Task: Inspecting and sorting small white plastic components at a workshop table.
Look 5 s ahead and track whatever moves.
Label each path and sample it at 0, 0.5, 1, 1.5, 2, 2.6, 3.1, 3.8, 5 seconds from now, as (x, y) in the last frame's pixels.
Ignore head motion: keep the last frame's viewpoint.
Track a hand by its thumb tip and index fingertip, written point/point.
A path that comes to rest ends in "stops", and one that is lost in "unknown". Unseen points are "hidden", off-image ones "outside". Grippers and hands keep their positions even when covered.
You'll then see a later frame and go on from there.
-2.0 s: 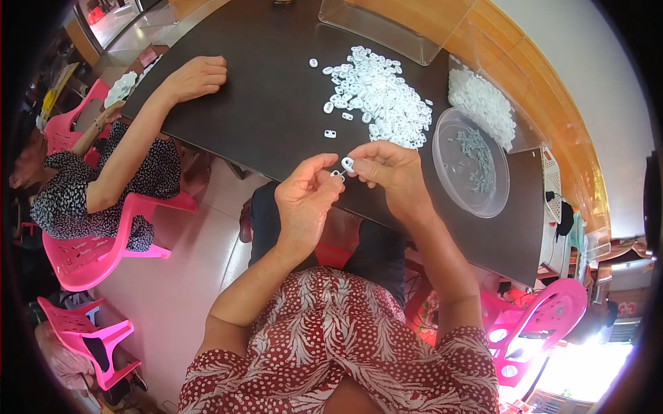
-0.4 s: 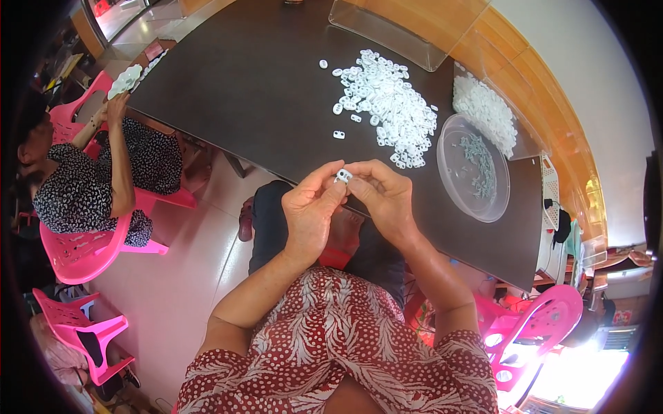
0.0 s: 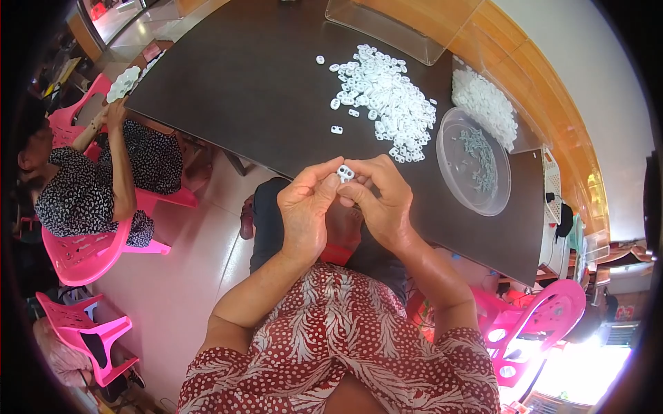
white oval plastic shell: (345, 172) (349, 179) (346, 185) (345, 186) (342, 188) (352, 184) (436, 128) hidden hidden
left hand: (335, 176)/(340, 162) (339, 185)/(343, 167) (335, 190)/(340, 174) (335, 191)/(339, 174) (331, 192)/(336, 179) (341, 184)/(346, 175) (332, 135)/(335, 126) (338, 140)/(341, 134) (378, 189)/(374, 187)
right hand: (345, 187)/(349, 166) (347, 193)/(354, 171) (339, 197)/(350, 176) (336, 198)/(349, 174) (335, 199)/(347, 178) (345, 188)/(357, 175) (440, 135)/(442, 127) (516, 92)/(517, 86) (451, 172)/(452, 171)

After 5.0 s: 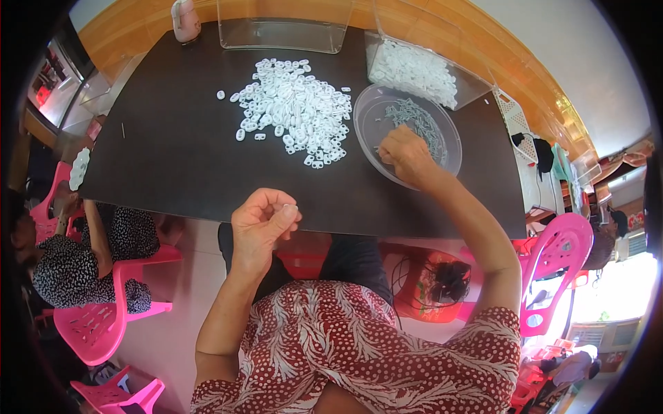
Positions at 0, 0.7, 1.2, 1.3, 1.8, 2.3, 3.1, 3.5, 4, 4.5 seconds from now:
white two-hole plastic insert: hidden (293, 205) (284, 209) (284, 211) (280, 214) (276, 215) (239, 199) (234, 198) (236, 198) (242, 203)
small metal spring: hidden (308, 203) (296, 207) (296, 207) (288, 211) (284, 211) (251, 195) (246, 193) (247, 193) (251, 197)
white oval plastic shell: (240, 135) (240, 135) (240, 135) (240, 135) (240, 135) (240, 135) (240, 135) (242, 144) (249, 177) (251, 187)
left hand: (295, 205)/(293, 203) (294, 205)/(296, 198) (287, 210)/(291, 201) (287, 211)/(290, 201) (284, 215)/(283, 207) (280, 215)/(276, 213) (244, 198)/(245, 185) (238, 198)/(240, 186) (239, 197)/(239, 184) (248, 202)/(248, 190)
right hand: (388, 154)/(387, 153) (316, 202)/(317, 188) (304, 205)/(304, 194) (302, 206)/(302, 194) (295, 211)/(295, 204) (289, 213)/(291, 212) (260, 129)/(247, 128) (254, 142)/(248, 137) (261, 176)/(255, 166) (264, 185)/(259, 175)

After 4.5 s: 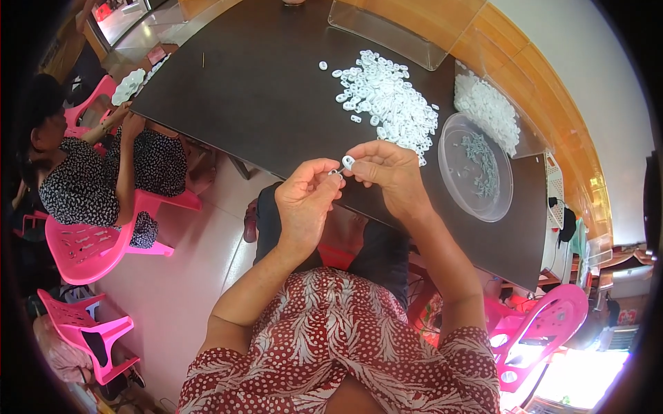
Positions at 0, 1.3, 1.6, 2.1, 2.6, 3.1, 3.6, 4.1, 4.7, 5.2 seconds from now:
white two-hole plastic insert: (335, 175) (336, 180) (337, 182) (336, 184) (336, 189) (336, 191) (334, 194) hidden hidden hidden
white oval plastic shell: (348, 162) (340, 178) (339, 179) (336, 179) (336, 184) (337, 185) (335, 189) (337, 194) (343, 196) (343, 191)
left hand: (336, 176)/(338, 164) (334, 181)/(336, 167) (332, 179)/(336, 171) (329, 184)/(332, 168) (328, 186)/(331, 172) (328, 189)/(334, 175) (325, 191)/(330, 179) (326, 197)/(332, 187) stops
right hand: (355, 165)/(351, 154) (346, 187)/(342, 171) (344, 193)/(344, 170) (340, 196)/(343, 174) (340, 198)/(343, 176) (340, 198)/(343, 178) (332, 201)/(341, 181) (331, 201)/(343, 185) (332, 203)/(347, 186) (333, 197)/(346, 184)

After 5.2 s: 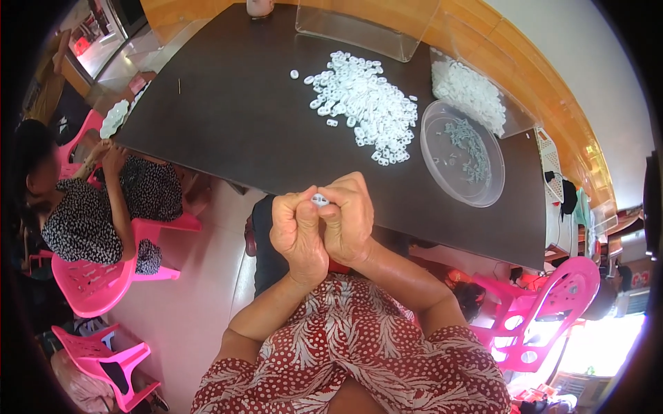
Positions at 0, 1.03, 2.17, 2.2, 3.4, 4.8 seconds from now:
white oval plastic shell: (320, 200) (514, 67) hidden hidden hidden hidden
white two-hole plastic insert: (331, 122) hidden hidden hidden (344, 201) (321, 186)
small metal spring: hidden hidden hidden hidden (352, 201) (328, 184)
left hand: (308, 205)/(314, 197) (328, 124)/(336, 124) (351, 170)/(354, 163) (353, 172)/(356, 165) (344, 206)/(344, 190) (325, 190)/(323, 176)
right hand: (314, 206)/(325, 191) (514, 64)/(514, 60) (461, 160)/(462, 158) (460, 160)/(462, 159) (358, 204)/(359, 193) (337, 182)/(337, 183)

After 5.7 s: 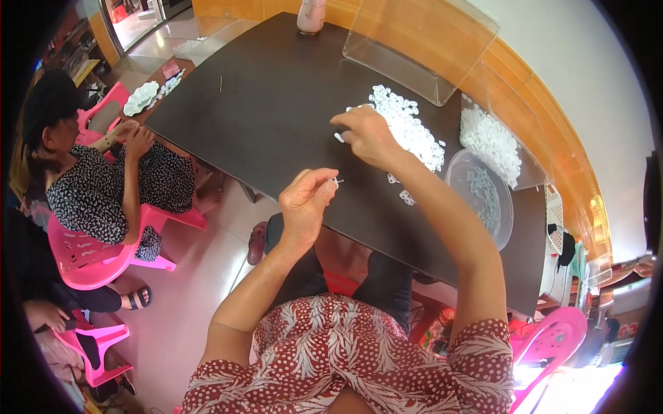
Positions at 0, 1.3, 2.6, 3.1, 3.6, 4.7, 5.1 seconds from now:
white two-hole plastic insert: (334, 181) (336, 207) (343, 215) (344, 212) (342, 215) (347, 226) (346, 235)
small metal spring: (340, 181) (342, 202) (346, 211) hidden hidden hidden hidden
white oval plastic shell: (339, 137) (356, 192) (350, 205) (346, 208) (344, 210) (349, 221) (348, 231)
left hand: (336, 185)/(337, 173) (337, 208)/(337, 196) (344, 215)/(341, 195) (342, 214)/(339, 195) (338, 214)/(340, 200) (341, 225)/(343, 212) (342, 238)/(340, 223)
right hand: (348, 133)/(340, 125) (362, 185)/(362, 181) (356, 204)/(355, 201) (353, 207)/(352, 206) (346, 224)/(348, 209) (350, 233)/(354, 212) (350, 242)/(354, 222)

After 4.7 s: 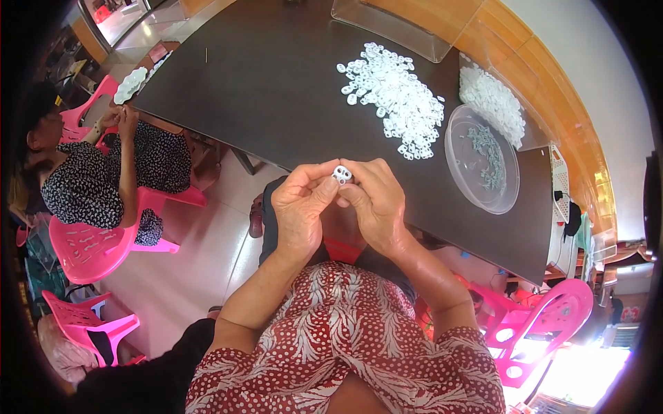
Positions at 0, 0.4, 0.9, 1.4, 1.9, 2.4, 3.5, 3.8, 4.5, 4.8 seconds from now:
white two-hole plastic insert: (341, 179) (340, 189) (340, 191) (343, 195) (344, 194) (346, 201) hidden hidden hidden hidden
white oval plastic shell: (342, 173) (342, 184) (343, 186) (345, 189) (345, 190) (347, 196) (349, 196) (361, 190) (536, 78) hidden
left hand: (334, 178)/(336, 164) (335, 192)/(333, 176) (339, 196)/(337, 172) (339, 198)/(336, 175) (339, 199)/(337, 181) (339, 205)/(338, 186) (342, 204)/(340, 188) (344, 194)/(350, 179) (367, 146)/(371, 138) (377, 131)/(387, 125)
right hand: (345, 187)/(347, 164) (345, 197)/(347, 174) (345, 199)/(349, 176) (345, 199)/(351, 175) (345, 198)/(350, 179) (343, 207)/(351, 184) (342, 199)/(354, 181) (357, 196)/(366, 177) (537, 74)/(539, 72) (520, 85)/(523, 79)

